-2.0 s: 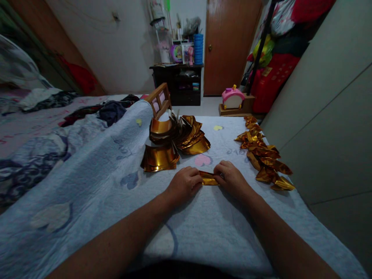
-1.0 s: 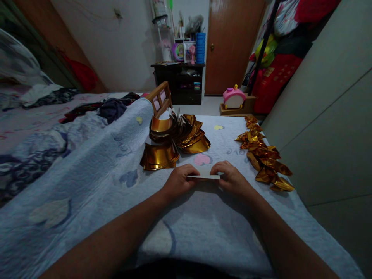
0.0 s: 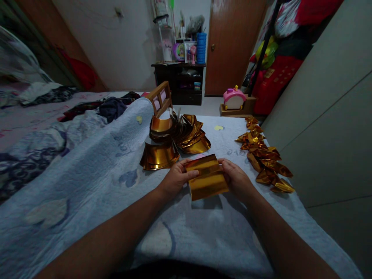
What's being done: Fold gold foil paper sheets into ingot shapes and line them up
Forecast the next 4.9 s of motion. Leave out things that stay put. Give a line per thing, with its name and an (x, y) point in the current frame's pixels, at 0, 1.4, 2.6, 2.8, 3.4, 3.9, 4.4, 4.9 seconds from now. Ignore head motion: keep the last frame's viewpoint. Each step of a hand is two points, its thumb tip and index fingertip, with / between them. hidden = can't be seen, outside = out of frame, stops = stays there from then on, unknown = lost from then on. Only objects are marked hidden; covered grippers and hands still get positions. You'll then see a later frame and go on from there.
gold foil paper sheet with white back: (206, 177) (208, 170) (204, 165) (204, 167) (204, 175) (202, 172) (201, 169) (204, 165)
left hand: (202, 173)/(200, 163) (201, 173)/(197, 154) (202, 172)/(198, 172) (201, 175)/(198, 172) (199, 173)/(200, 169) (198, 173)/(198, 164) (199, 174)/(199, 164) (199, 174)/(202, 166)
right hand: (219, 164)/(213, 165) (219, 168)/(214, 166) (212, 178)/(210, 167) (212, 174)/(210, 174) (210, 181)/(207, 174) (208, 187)/(205, 179) (210, 181)/(207, 177) (211, 173)/(214, 173)

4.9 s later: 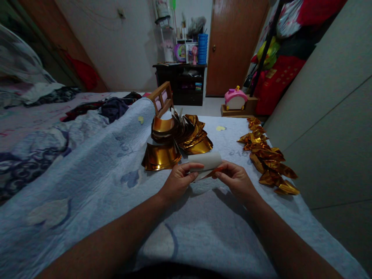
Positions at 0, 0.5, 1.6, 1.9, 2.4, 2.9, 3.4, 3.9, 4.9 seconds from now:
left hand: (202, 174)/(204, 167) (209, 186)/(207, 168) (203, 173)/(199, 171) (203, 173)/(197, 171) (205, 174)/(201, 162) (207, 174)/(206, 170) stops

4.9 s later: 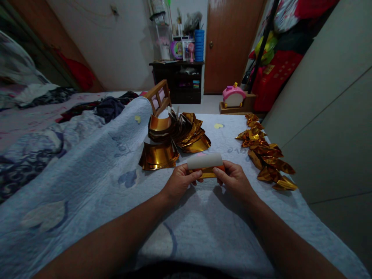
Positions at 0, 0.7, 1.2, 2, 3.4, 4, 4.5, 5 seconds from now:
gold foil paper sheet with white back: (206, 164) (206, 164) (205, 165) (205, 165) (208, 175) (208, 178) (211, 178) (207, 180)
left hand: (204, 173)/(205, 169) (203, 171)/(202, 165) (199, 170)/(197, 173) (198, 166)/(195, 168) (198, 174)/(202, 172) (198, 178)/(201, 174) (207, 186)/(211, 181) (207, 185)/(211, 181)
right hand: (213, 169)/(211, 171) (213, 167)/(210, 169) (210, 168)/(209, 171) (212, 168)/(212, 173) (219, 172)/(220, 181) (220, 176)/(221, 182) (220, 176)/(222, 179) (213, 180)/(210, 181)

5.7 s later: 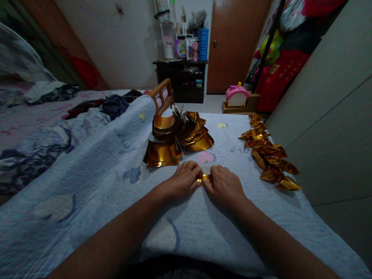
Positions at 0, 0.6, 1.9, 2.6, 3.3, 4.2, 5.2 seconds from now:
gold foil paper sheet with white back: (204, 177) (210, 177) (209, 173) (212, 173) (213, 173) (213, 157) (208, 169)
left hand: (200, 182)/(202, 179) (199, 183)/(202, 179) (203, 175)/(205, 175) (206, 170)/(204, 172) (204, 169)/(205, 169) (200, 165)/(195, 150) (211, 179)/(214, 177)
right hand: (205, 178)/(211, 178) (215, 180)/(221, 173) (218, 175)/(214, 176) (218, 170)/(215, 169) (220, 169)/(218, 170) (226, 163)/(220, 159) (213, 180)/(208, 180)

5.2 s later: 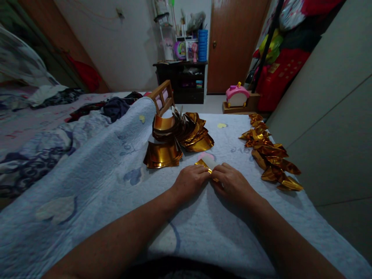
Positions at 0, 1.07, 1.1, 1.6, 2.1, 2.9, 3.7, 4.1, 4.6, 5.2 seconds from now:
left hand: (211, 180)/(214, 178) (208, 180)/(212, 179) (209, 179)/(212, 180) (207, 185)/(210, 185) (210, 179)/(210, 182) (210, 179)/(209, 181) (208, 183)/(208, 183) (208, 179)/(208, 182) (208, 179)/(211, 180) (211, 182)/(215, 182)
right hand: (214, 181)/(208, 181) (218, 186)/(215, 187) (218, 185)/(215, 187) (216, 180)/(214, 184) (217, 178)/(218, 184) stops

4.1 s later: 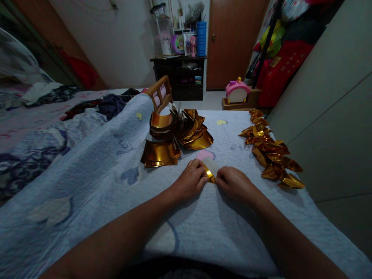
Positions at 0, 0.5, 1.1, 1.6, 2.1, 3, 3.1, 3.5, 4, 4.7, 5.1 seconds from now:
gold foil paper sheet with white back: (210, 173) (212, 174) (211, 173) (211, 174) (209, 174) (211, 173) (211, 172) (211, 168) (212, 166) (214, 166) (215, 169)
left hand: (207, 178)/(207, 180) (207, 178)/(210, 178) (211, 180)/(215, 180) (211, 180)/(214, 179) (210, 180)/(215, 177) (207, 179)/(212, 168) (207, 179)/(211, 162) (207, 179)/(211, 154) (207, 173)/(203, 150) (199, 174)/(203, 152) (201, 171)/(209, 169)
right hand: (218, 178)/(218, 183) (217, 177)/(218, 183) (216, 176)/(218, 182) (215, 177)/(215, 178) (212, 177)/(213, 175) (220, 177)/(216, 159) (216, 175)/(216, 158) (213, 177)/(212, 154) (214, 177)/(211, 156) (219, 169)/(222, 147) (219, 170)/(221, 150)

